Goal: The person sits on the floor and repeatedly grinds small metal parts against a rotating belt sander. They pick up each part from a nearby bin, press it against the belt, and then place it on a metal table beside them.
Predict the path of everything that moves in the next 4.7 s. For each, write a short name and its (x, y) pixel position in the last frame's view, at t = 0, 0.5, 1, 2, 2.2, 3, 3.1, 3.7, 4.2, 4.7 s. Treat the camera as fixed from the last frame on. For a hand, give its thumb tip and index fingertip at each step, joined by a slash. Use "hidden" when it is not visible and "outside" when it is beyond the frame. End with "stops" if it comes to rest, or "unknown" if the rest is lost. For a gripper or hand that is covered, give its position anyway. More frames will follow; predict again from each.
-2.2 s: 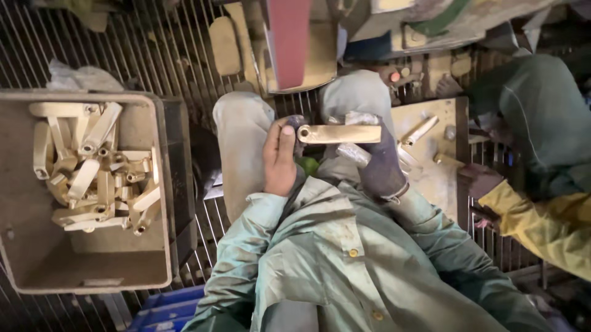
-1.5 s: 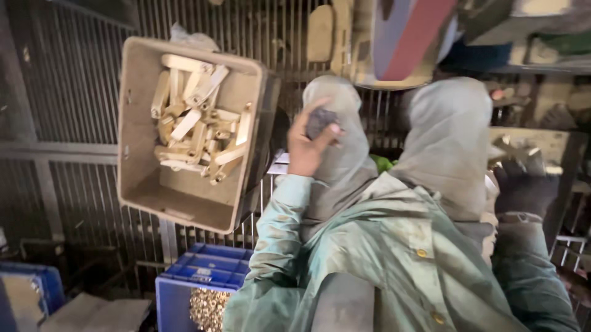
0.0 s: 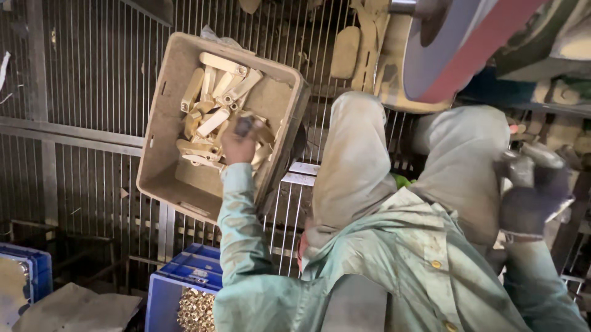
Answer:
brass lever handle: (261, 132) (392, 162) (441, 151) (435, 98) (435, 98) (437, 100) (436, 106) (450, 164) (454, 153) (445, 124)
small dark cloth pad: (244, 126) (361, 148) (414, 144) hidden hidden hidden hidden (425, 145) (428, 138) (424, 125)
left hand: (260, 122)/(252, 114) (364, 137)/(373, 129) (423, 128)/(431, 128) (419, 86)/(428, 89) (416, 80)/(425, 83) (422, 79)/(433, 83) (421, 89)/(434, 91) (436, 137)/(444, 129) (437, 130)/(443, 128) (430, 107)/(438, 109)
right hand: (519, 158)/(529, 154) (417, 199)/(419, 166) (457, 181)/(457, 163) (449, 95)/(452, 89) (446, 85)/(448, 82) (446, 95)/(447, 91) (448, 106)/(450, 99) (456, 202)/(465, 177) (466, 180)/(459, 153) (476, 133)/(452, 124)

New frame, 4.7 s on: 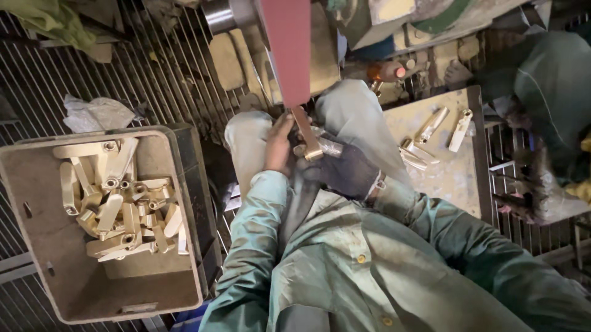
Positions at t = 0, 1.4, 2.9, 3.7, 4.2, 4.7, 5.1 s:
brass lever handle: (306, 132) hidden (346, 183) (317, 189) (312, 161) (301, 128) (294, 111)
small dark cloth pad: (295, 133) hidden (316, 211) (279, 174) (294, 151) (292, 133) (293, 136)
left hand: (290, 115)/(301, 111) (271, 62)/(284, 61) (308, 194)/(322, 186) (285, 170)/(295, 171) (286, 145)/(302, 136) (285, 116)/(294, 112) (281, 111)/(289, 99)
right hand: (327, 138)/(303, 138) (279, 97)/(280, 86) (337, 212)/(324, 188) (348, 202)/(333, 184) (321, 195)/(310, 179) (303, 158)/(297, 145) (303, 114)/(294, 115)

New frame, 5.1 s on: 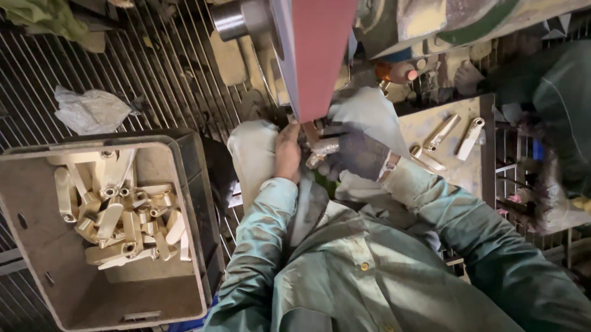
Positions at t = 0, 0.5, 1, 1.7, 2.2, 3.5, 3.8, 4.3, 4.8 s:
brass lever handle: (311, 135) (314, 146) (335, 188) (333, 188) (327, 179) (313, 141) (323, 165) (350, 225) (352, 191)
small dark cloth pad: (310, 162) (313, 168) (316, 175) (309, 197) (308, 172) hidden hidden (331, 193) (329, 181)
left hand: (295, 130)/(303, 117) (298, 132)/(308, 129) (319, 180)/(319, 161) (336, 190)/(319, 192) (313, 178)/(314, 157) (297, 124)/(304, 121) (308, 155)/(310, 145) (325, 199)/(332, 181) (321, 166)/(336, 164)
right hand: (324, 145)/(313, 143) (321, 176)/(313, 168) (342, 225)/(328, 204) (337, 224)/(338, 192) (333, 205)/(326, 176) (319, 164)/(311, 155) (331, 194)/(327, 171) (363, 249)/(344, 233) (366, 213)/(367, 189)

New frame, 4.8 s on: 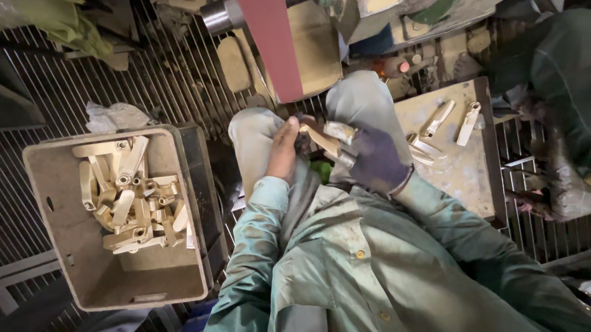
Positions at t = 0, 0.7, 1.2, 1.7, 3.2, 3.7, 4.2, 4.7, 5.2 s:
brass lever handle: (321, 139) (314, 104) (316, 100) (308, 84) (345, 139) (369, 146) (441, 127) hidden hidden
small dark cloth pad: (303, 136) (302, 116) (304, 115) hidden (296, 137) (330, 147) (261, 158) (120, 183) (165, 154)
left hand: (293, 120)/(310, 121) (291, 102)/(291, 99) (292, 102)/(299, 98) (292, 95)/(302, 94) (294, 145)/(300, 128) (327, 154)/(328, 133) (270, 156)/(264, 140) (139, 169)/(124, 164) (170, 154)/(161, 153)
right hand: (332, 155)/(329, 129) (322, 104)/(318, 78) (322, 98)/(317, 75) (311, 70)/(314, 58) (349, 155)/(354, 129) (385, 164)/(389, 136) (438, 142)/(442, 143) (459, 128)/(446, 130) (315, 122)/(318, 111)

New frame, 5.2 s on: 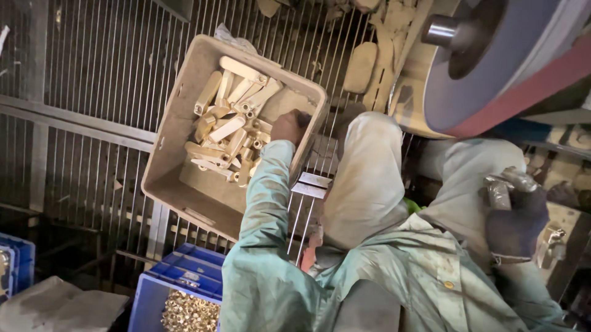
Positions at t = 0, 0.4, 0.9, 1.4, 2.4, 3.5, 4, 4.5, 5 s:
brass lever handle: hidden hidden (276, 144) (418, 217) (449, 201) (453, 157) (443, 145) (454, 176) (460, 226)
small dark cloth pad: (303, 120) (295, 136) (264, 142) (400, 222) (424, 178) hidden hidden (427, 165) (452, 195)
left hand: (309, 123)/(300, 117) (293, 146)/(297, 132) (267, 141)/(270, 125) (391, 222)/(416, 207) (429, 185)/(434, 175) (425, 140)/(433, 145) (421, 126)/(429, 131) (431, 151)/(440, 154) (459, 199)/(466, 196)
right hand: (502, 184)/(511, 177) (490, 185)/(500, 176) (488, 199)/(497, 189) (411, 224)/(418, 198) (485, 223)/(474, 210) (463, 170)/(477, 158) (453, 149)/(465, 145) (460, 205)/(479, 188) (451, 263)/(468, 233)

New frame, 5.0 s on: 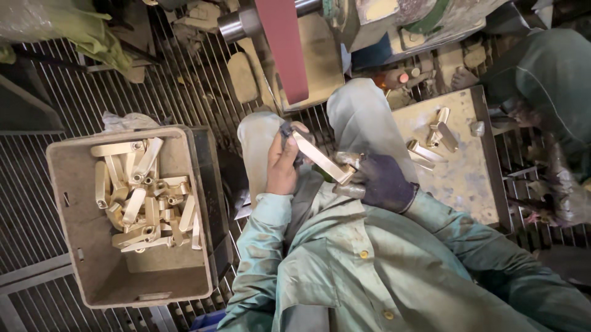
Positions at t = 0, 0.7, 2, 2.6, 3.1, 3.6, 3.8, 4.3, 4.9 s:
brass lever handle: (319, 158) (306, 107) (288, 98) (311, 118) (317, 158) (322, 151) (323, 146) (306, 123) (297, 105)
small dark cloth pad: (289, 136) (296, 117) hidden (297, 125) (286, 148) (293, 143) (294, 137) (292, 121) hidden
left hand: (291, 136)/(305, 130) (289, 100)/(297, 106) (274, 89)/(284, 88) (290, 109)/(300, 105) (284, 144)/(293, 134) (295, 135)/(304, 136) (283, 129)/(299, 127) (286, 111)/(297, 107) (295, 103)/(291, 89)
right hand: (338, 192)/(337, 158) (308, 115)/(317, 101) (281, 86)/(291, 80) (318, 139)/(325, 117) (340, 183)/(343, 146) (337, 178)/(334, 148) (343, 169)/(324, 152) (331, 136)/(309, 136) (305, 112)/(289, 111)

